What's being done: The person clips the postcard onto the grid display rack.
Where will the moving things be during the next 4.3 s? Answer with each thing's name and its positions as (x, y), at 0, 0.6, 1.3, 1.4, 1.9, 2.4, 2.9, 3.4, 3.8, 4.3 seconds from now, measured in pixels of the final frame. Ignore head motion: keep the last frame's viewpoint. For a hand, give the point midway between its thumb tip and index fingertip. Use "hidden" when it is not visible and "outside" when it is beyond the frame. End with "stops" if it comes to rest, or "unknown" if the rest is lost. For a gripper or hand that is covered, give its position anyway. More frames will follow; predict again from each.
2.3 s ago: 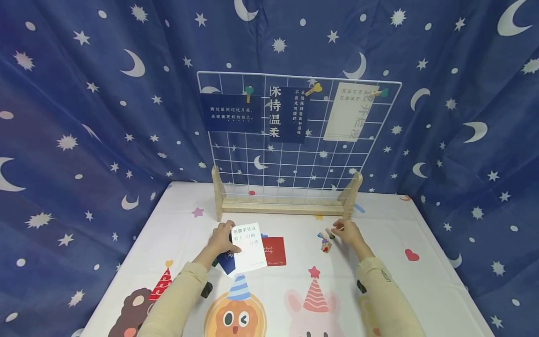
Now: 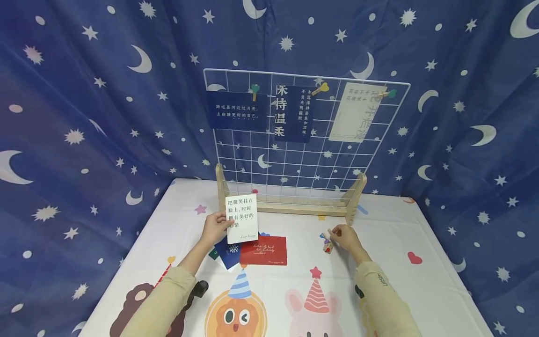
white postcard with dark Chinese text: (242, 218) (243, 211) (246, 205) (246, 204) (246, 202) (248, 197) (247, 192) (247, 186) (242, 180) (240, 172)
wooden clip with olive green heart: (330, 233) (330, 233) (328, 226) (327, 225) (325, 222) (317, 216) (309, 211) (298, 201) (289, 195) (275, 182)
left hand: (232, 219) (233, 212) (235, 206) (236, 205) (236, 203) (238, 198) (238, 193) (236, 186) (233, 180) (229, 172)
right hand: (331, 235) (333, 234) (331, 226) (329, 224) (324, 220) (314, 218) (306, 213) (297, 204) (290, 196) (279, 181)

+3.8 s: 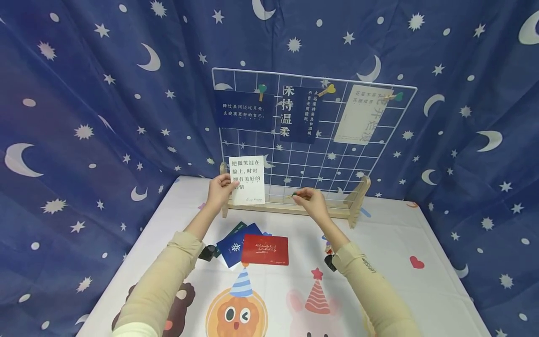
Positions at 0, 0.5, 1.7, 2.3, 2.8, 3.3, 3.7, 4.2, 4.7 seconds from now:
white postcard with dark Chinese text: (247, 180) (244, 171) (240, 156) (239, 156) (242, 153) stops
wooden clip with olive green heart: (292, 196) (280, 182) (263, 147) (262, 142) stops
left hand: (237, 180) (234, 171) (230, 154) (228, 153) (231, 151) (232, 150) (228, 150) (225, 151) (230, 155)
right hand: (294, 196) (283, 181) (266, 148) (265, 142) (263, 141) (263, 139) (267, 142) (273, 155) (278, 159)

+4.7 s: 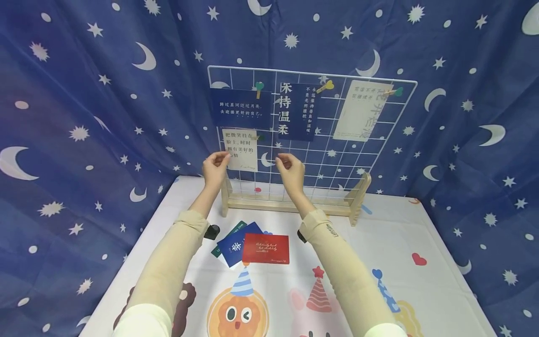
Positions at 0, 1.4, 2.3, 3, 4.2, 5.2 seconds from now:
left hand: (228, 154) (251, 189) (251, 210) (251, 230) (253, 245) (251, 247)
right hand: (277, 157) (292, 177) (312, 198) (324, 220) (339, 239) (338, 241)

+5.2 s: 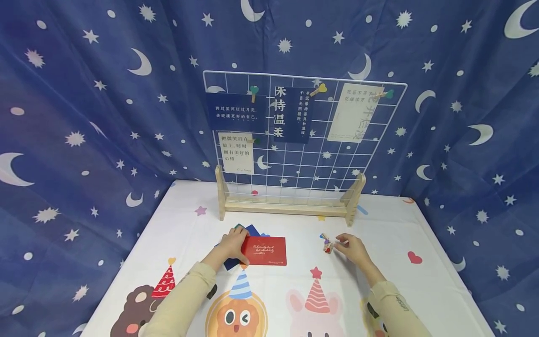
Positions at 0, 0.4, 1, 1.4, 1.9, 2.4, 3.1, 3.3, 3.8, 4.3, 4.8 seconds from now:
red postcard: (264, 251) (264, 251) (264, 248) (264, 243) (263, 229) (264, 218) (260, 211) (260, 211) (262, 211) (260, 205) (265, 198)
wooden clip with red heart: (328, 250) (328, 250) (329, 249) (328, 250) (329, 250) (329, 251) (333, 245) (334, 241) (337, 232) (338, 228) (341, 214)
left hand: (249, 249) (249, 250) (250, 244) (249, 237) (247, 224) (247, 212) (244, 209) (245, 209) (247, 208) (243, 204) (248, 198)
right hand: (335, 242) (335, 243) (335, 246) (332, 249) (332, 249) (333, 250) (335, 247) (337, 244) (338, 233) (339, 230) (341, 214)

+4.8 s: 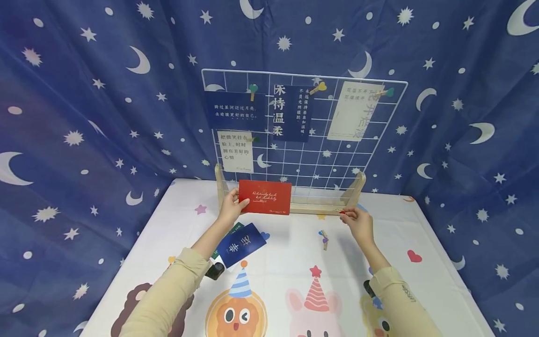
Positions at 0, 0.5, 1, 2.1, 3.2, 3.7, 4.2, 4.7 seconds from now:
red postcard: (264, 198) (266, 193) (267, 182) (283, 169) (283, 162) stops
wooden clip with red heart: (341, 213) (342, 208) (336, 201) (321, 170) (310, 148) stops
left hand: (247, 197) (248, 193) (250, 185) (263, 172) (263, 163) stops
right hand: (341, 213) (341, 209) (334, 202) (323, 169) (314, 148) (311, 144) stops

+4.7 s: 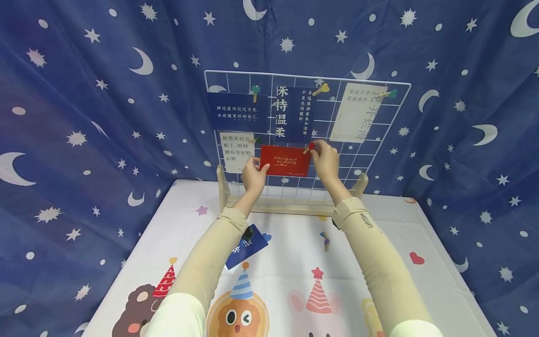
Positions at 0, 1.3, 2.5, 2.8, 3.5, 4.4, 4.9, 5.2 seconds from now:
left hand: (264, 162) (261, 170) (262, 189) (262, 194) (247, 213) (235, 239) (237, 240) (236, 246)
right hand: (311, 145) (319, 159) (323, 182) (325, 191) (328, 211) (331, 228) (334, 230) (337, 230)

